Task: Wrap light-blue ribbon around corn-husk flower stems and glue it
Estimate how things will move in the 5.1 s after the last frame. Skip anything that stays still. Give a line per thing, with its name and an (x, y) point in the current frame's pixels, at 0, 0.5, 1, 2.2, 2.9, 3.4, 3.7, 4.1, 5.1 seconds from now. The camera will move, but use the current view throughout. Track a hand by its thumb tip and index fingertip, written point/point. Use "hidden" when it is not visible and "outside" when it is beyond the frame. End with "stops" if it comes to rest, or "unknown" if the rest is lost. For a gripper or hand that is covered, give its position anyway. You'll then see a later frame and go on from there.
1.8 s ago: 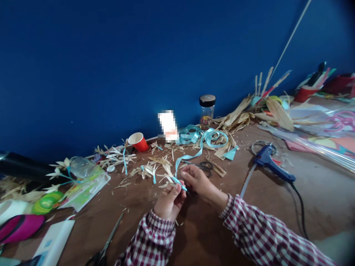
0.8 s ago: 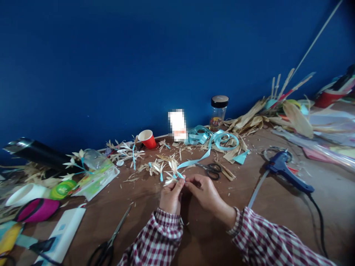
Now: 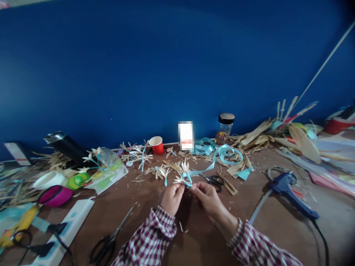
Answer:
left hand: (187, 185)/(191, 188) (185, 186)/(184, 185) (187, 185)/(186, 186) (187, 182)/(189, 179) (189, 189)/(189, 180) unknown

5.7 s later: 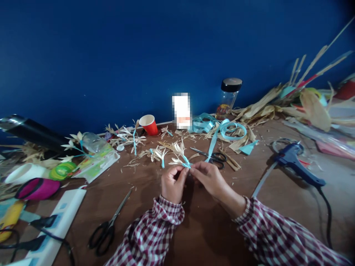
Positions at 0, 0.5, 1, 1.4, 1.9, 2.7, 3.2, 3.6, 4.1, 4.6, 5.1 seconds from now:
corn-husk flower sprig with blue-wrapped stems: (184, 160) (183, 161) (182, 162) (181, 162) (181, 162) (176, 161) (182, 162) stops
left hand: (188, 169)/(189, 171) (188, 170)/(187, 171) (188, 170)/(188, 173) (187, 169)/(187, 171) (188, 171)/(188, 172) (185, 169)/(179, 175) (189, 172)/(188, 175) (188, 172)/(188, 174) (189, 171)/(189, 173) (186, 169)/(184, 174) (187, 171)/(187, 173)

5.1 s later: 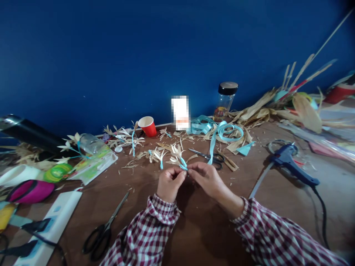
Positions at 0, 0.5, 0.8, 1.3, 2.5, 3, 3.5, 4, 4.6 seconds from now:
left hand: (186, 171)/(186, 174) (187, 173)/(186, 175) (188, 173)/(187, 176) (186, 169)/(186, 174) (181, 166)/(177, 174) (184, 167)/(181, 174) stops
right hand: (188, 170)/(186, 170) (190, 172)/(190, 175) (190, 173)/(189, 175) (190, 170)/(190, 174) (192, 166)/(188, 167) (184, 172)/(184, 178) (186, 170)/(188, 179) stops

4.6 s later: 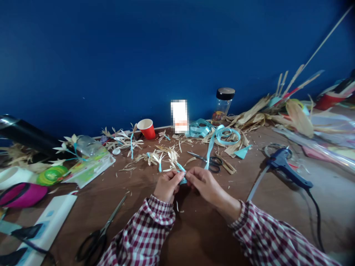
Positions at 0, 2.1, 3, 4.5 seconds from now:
corn-husk flower sprig with blue-wrapped stems: (178, 166) (174, 165) (188, 172) (195, 173)
left hand: (185, 171)/(182, 178) (180, 169)/(177, 174) (194, 183)/(188, 191) (196, 186)/(198, 190)
right hand: (185, 173)/(189, 182) (282, 170)/(292, 165) (187, 178)/(189, 179) (192, 173)/(194, 174)

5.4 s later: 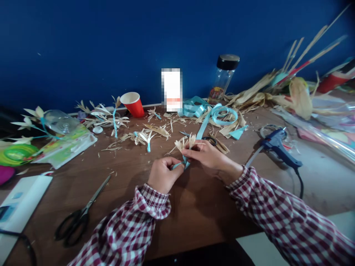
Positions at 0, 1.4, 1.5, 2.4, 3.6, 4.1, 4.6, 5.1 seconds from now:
corn-husk flower sprig with blue-wrapped stems: (186, 153) (180, 158) (183, 158) (155, 151) (189, 145) (116, 126) (179, 150) (181, 151)
long light-blue ribbon: (202, 130) (201, 142) (204, 141) (190, 139) (195, 160) (163, 143) (166, 136) (165, 138)
blue hot glue gun: (278, 145) (279, 141) (279, 142) (291, 124) (204, 129) (216, 125) (225, 124) (221, 137)
left hand: (184, 165)/(184, 169) (180, 166)/(174, 172) (185, 169)/(178, 175) (161, 162)/(156, 168) (191, 156)/(191, 161) (120, 136)/(119, 141) (180, 159)/(180, 164) (179, 161)/(181, 164)
right hand: (182, 151)/(184, 154) (281, 152)/(277, 147) (285, 152)/(284, 146) (298, 139)/(283, 132) (192, 146)/(204, 131) (202, 139)/(211, 135) (229, 130)/(218, 132) (227, 145)/(217, 148)

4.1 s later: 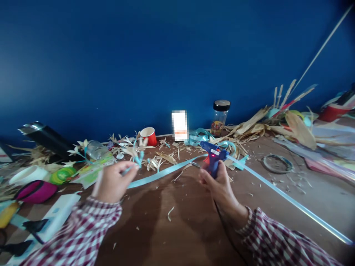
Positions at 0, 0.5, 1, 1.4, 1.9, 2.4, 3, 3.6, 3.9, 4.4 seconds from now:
corn-husk flower sprig with blue-wrapped stems: (138, 157) (184, 177) (186, 178) (186, 178) (182, 178) (182, 178) stops
long light-blue ribbon: (169, 171) (173, 164) (173, 165) (172, 165) (170, 166) (169, 166) (166, 169) (161, 172) stops
blue hot glue gun: (214, 156) (221, 156) (217, 167) (214, 172) (191, 166) (187, 165) stops
left hand: (139, 164)/(137, 168) (184, 186)/(185, 190) (184, 188)/(186, 191) (183, 188)/(184, 189) (181, 189)/(182, 191) (180, 190)/(180, 192) (181, 200)/(186, 194) (187, 210)/(188, 193) stops
right hand: (201, 168)/(209, 164) (222, 161)/(215, 162) (221, 175)/(214, 177) (209, 186)/(212, 183) (189, 181)/(193, 161) (185, 182)/(190, 159) (187, 180)/(190, 160) (187, 181)/(190, 160) (186, 181)/(190, 160) (184, 181)/(190, 160)

